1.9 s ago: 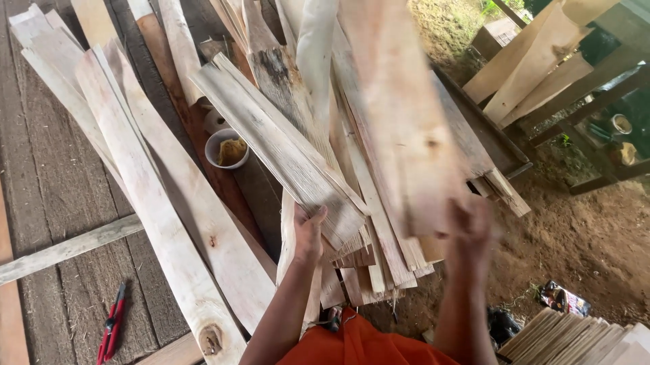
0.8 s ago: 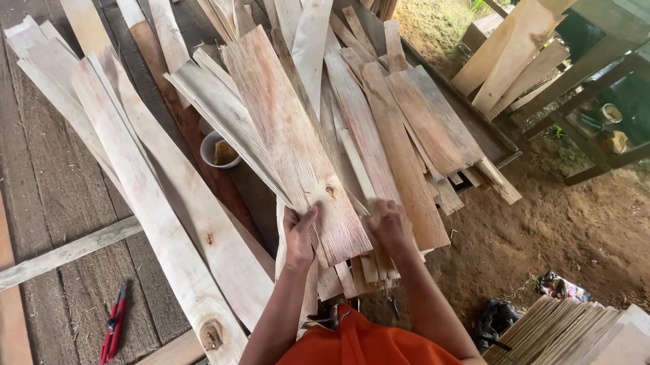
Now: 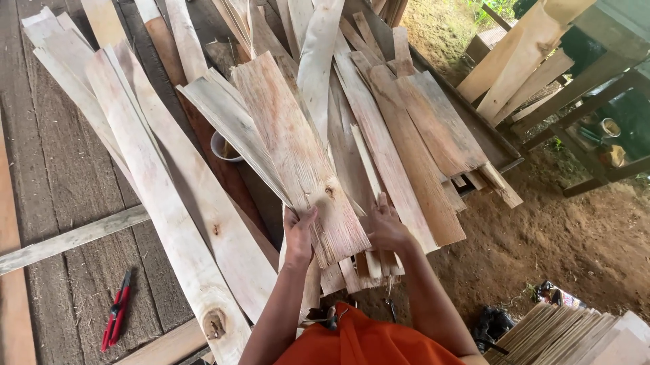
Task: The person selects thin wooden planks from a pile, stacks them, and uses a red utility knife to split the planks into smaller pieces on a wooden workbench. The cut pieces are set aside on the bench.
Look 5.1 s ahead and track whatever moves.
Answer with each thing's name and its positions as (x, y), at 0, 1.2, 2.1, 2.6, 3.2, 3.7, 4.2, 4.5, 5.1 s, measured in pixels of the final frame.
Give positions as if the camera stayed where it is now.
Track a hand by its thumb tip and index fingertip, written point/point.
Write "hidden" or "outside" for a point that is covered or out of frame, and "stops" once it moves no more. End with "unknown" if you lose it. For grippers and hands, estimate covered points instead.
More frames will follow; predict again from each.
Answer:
stack of pale veneer strips: (254, 147) (266, 150) (237, 140) (136, 230) (56, 307) (56, 319) outside outside outside
pinkish veneer plank with a knot: (300, 159) (315, 168) (293, 166) (215, 199) (104, 245) (105, 260) outside outside outside
wide pale cracked veneer plank: (350, 172) (350, 172) (374, 163) (156, 244) (79, 306) (73, 318) outside outside outside
long narrow pinkish-white veneer strip: (386, 152) (387, 135) (364, 166) (347, 190) (347, 190) (347, 190) hidden hidden hidden
left hand: (315, 211)/(304, 200) (320, 211)/(308, 198) (308, 226)/(296, 205) (189, 313)/(190, 283) (122, 364)/(119, 335) outside/(109, 358) outside outside outside
right hand: (359, 240)/(373, 203) (393, 198)/(399, 196) (419, 218)/(431, 214) (226, 302)/(258, 259) (131, 361)/(177, 301) (113, 357)/(156, 307) outside/(9, 354) outside outside

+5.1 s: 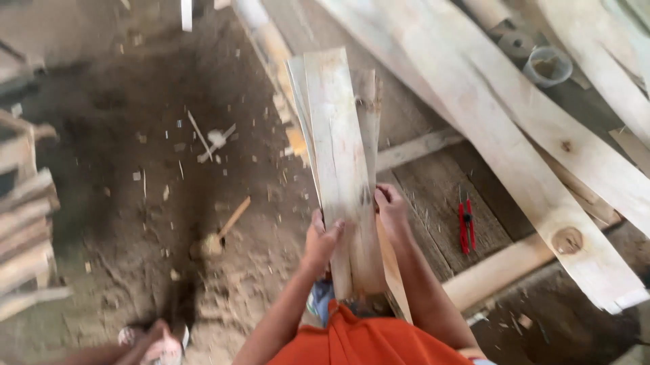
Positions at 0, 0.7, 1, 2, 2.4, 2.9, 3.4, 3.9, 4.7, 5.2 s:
red utility knife: (466, 220) (457, 206) (458, 203) (301, 38) outside outside (352, 90) (398, 157) (337, 57) outside
narrow wooden straightedge stick: (411, 151) (411, 151) (411, 151) (411, 151) (411, 151) (411, 151) (411, 151) (412, 141) outside outside
stack of pale veneer strips: (310, 167) (409, 109) (412, 102) outside outside outside (290, 6) (338, 21) (289, 2) outside
pinkish veneer plank with a knot: (370, 142) (458, 135) (459, 126) outside outside outside (343, 21) (383, 40) outside outside
wide pale cracked veneer plank: (342, 172) (428, 137) (429, 130) outside outside outside (320, 32) (361, 57) (316, 19) outside
left hand: (344, 221)/(322, 210) (410, 196)/(402, 184) (412, 185)/(404, 175) (249, 15)/(247, 20) outside outside (312, 88)/(316, 90) (343, 107)/(338, 102) (322, 78)/(326, 73) outside
right hand: (375, 191)/(373, 187) (457, 204)/(465, 198) (449, 205)/(458, 204) (278, 27)/(290, 26) outside outside (337, 68)/(347, 67) (387, 134)/(416, 145) (313, 42)/(333, 28) outside

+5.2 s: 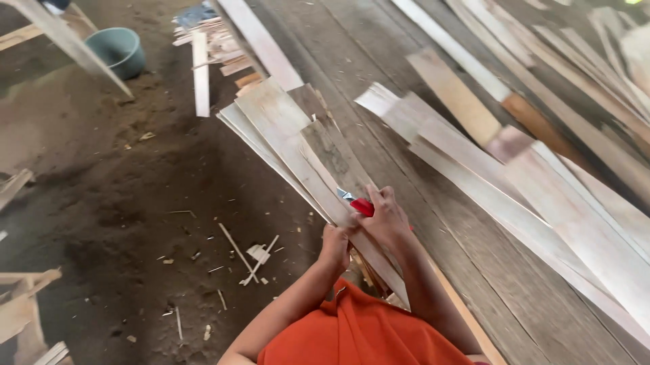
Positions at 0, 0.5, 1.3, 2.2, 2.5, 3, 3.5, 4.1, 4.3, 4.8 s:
red utility knife: (364, 208) (302, 90) outside outside outside (319, 10) (321, 11) (319, 12) (313, 6) (323, 10)
narrow wooden straightedge stick: (350, 188) (277, 30) outside outside outside stops
stack of pale veneer strips: (300, 188) (243, 58) outside outside outside outside (307, 5) (307, 5) (308, 4) (306, 19)
pinkish veneer plank with a knot: (320, 117) (255, 1) hidden outside outside outside outside stops
wide pale cracked veneer plank: (315, 177) (256, 48) outside outside outside outside outside stops
left hand: (362, 225)/(355, 215) (301, 99)/(298, 99) (327, 16)/(328, 36) outside (298, 4)/(295, 10) (288, 11)/(298, 7) (285, 15)/(292, 10) (289, 11)/(292, 8) (297, 5)/(296, 9) (293, 10)/(291, 15)
right hand: (356, 218)/(368, 187) (296, 96)/(304, 74) (327, 1)/outside outside outside (312, 12)/(319, 11) (314, 11)/(327, 7) (314, 13)/(323, 9) (306, 3)/(319, 3) (321, 11)/(327, 6)

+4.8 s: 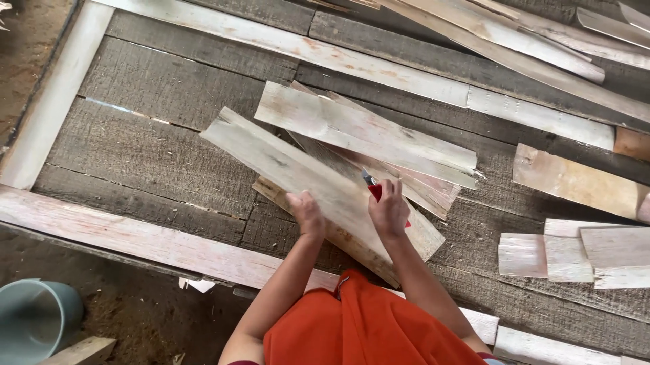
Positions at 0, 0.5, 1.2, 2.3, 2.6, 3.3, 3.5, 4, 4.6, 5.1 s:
red utility knife: (379, 195) (394, 182) (393, 185) (351, 227) (350, 233) (386, 229) (414, 226) (418, 211) (437, 207) (441, 199)
narrow wooden straightedge stick: (327, 231) (327, 231) (327, 231) (339, 242) (337, 240) (371, 228) (388, 227) (405, 212) (421, 200) (417, 187)
stack of pale veneer strips: (323, 185) (304, 190) (307, 147) (312, 181) (316, 180) (324, 186) (333, 182) (314, 185) (304, 194) (288, 212)
left hand: (306, 193)/(299, 192) (302, 201)/(297, 197) (325, 190)/(325, 184) (308, 213)/(323, 189) (316, 219)/(322, 187) (339, 207)/(335, 166) (340, 202)/(347, 163) (316, 201)/(335, 181) (339, 194)/(332, 170) (322, 191)/(323, 181)
right hand: (375, 196)/(380, 187) (385, 183)/(392, 179) (372, 192)/(382, 183) (337, 247)/(342, 237) (330, 238)/(342, 229) (379, 234)/(380, 225) (406, 229)/(404, 225) (405, 214)/(407, 210) (427, 201)/(433, 200) (432, 193)/(439, 193)

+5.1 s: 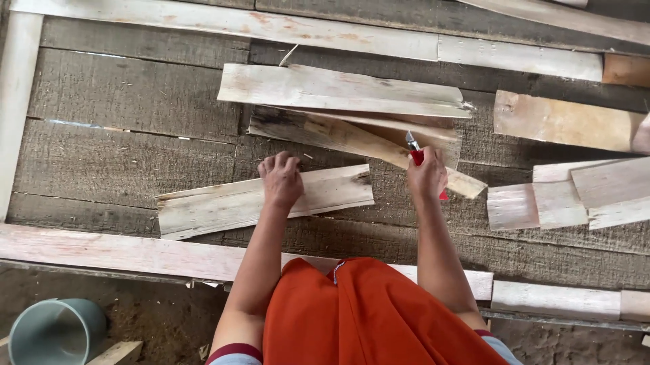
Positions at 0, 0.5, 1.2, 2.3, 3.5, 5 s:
red utility knife: (421, 162) (428, 172) (411, 172) (367, 198) (317, 208) (383, 166)
narrow wooden straightedge stick: (394, 154) (395, 164) (376, 159) (344, 171) (306, 178) (327, 181)
stack of pale veneer strips: (266, 201) (264, 200) (263, 200) (244, 206) (215, 194) (209, 189)
left hand: (297, 174)/(297, 164) (329, 167)/(330, 150) (343, 218)/(335, 170) (322, 215)/(313, 183) (282, 188)/(273, 160) (315, 110)/(304, 131)
right hand: (411, 158)/(419, 156) (415, 176)/(420, 175) (397, 176)/(405, 178) (344, 212)/(362, 195) (300, 208)/(315, 182) (395, 145)/(396, 150)

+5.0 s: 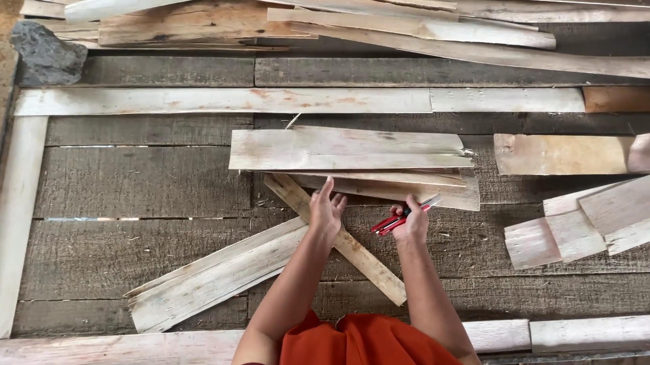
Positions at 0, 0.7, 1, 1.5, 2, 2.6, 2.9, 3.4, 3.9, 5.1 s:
red utility knife: (401, 217) (395, 213) (397, 217) (447, 246) (373, 250) (408, 213) (404, 209) (373, 225) (369, 228) (403, 201)
narrow wooden straightedge stick: (337, 237) (337, 237) (337, 237) (337, 237) (366, 243) (402, 198) (396, 195) (366, 215) (355, 216) (356, 214)
stack of pale veneer strips: (229, 272) (229, 272) (229, 272) (229, 272) (237, 273) (247, 267) (251, 245) (270, 206) stops
pinkish veneer plank with a knot: (376, 185) (385, 188) (397, 196) (488, 242) (476, 234) stops
wide pale cracked veneer plank: (349, 149) (360, 151) (383, 165) (486, 197) (500, 208) stops
left hand: (330, 177)/(318, 192) (328, 176)/(317, 180) (352, 186)/(340, 190) (390, 213)/(380, 199) (307, 264)/(295, 218) (311, 229)/(312, 214) (319, 197)/(328, 189) (345, 209)/(333, 177) (346, 198)/(340, 174) (349, 206)/(345, 173)
right hand: (410, 196)/(411, 200) (408, 192)/(400, 196) (406, 194)/(399, 194) (469, 229)/(462, 230) (360, 255)/(370, 239) (393, 213)/(411, 204) (392, 210)/(410, 200) (353, 218)/(369, 193) (340, 225)/(359, 193) (396, 189)/(397, 184)

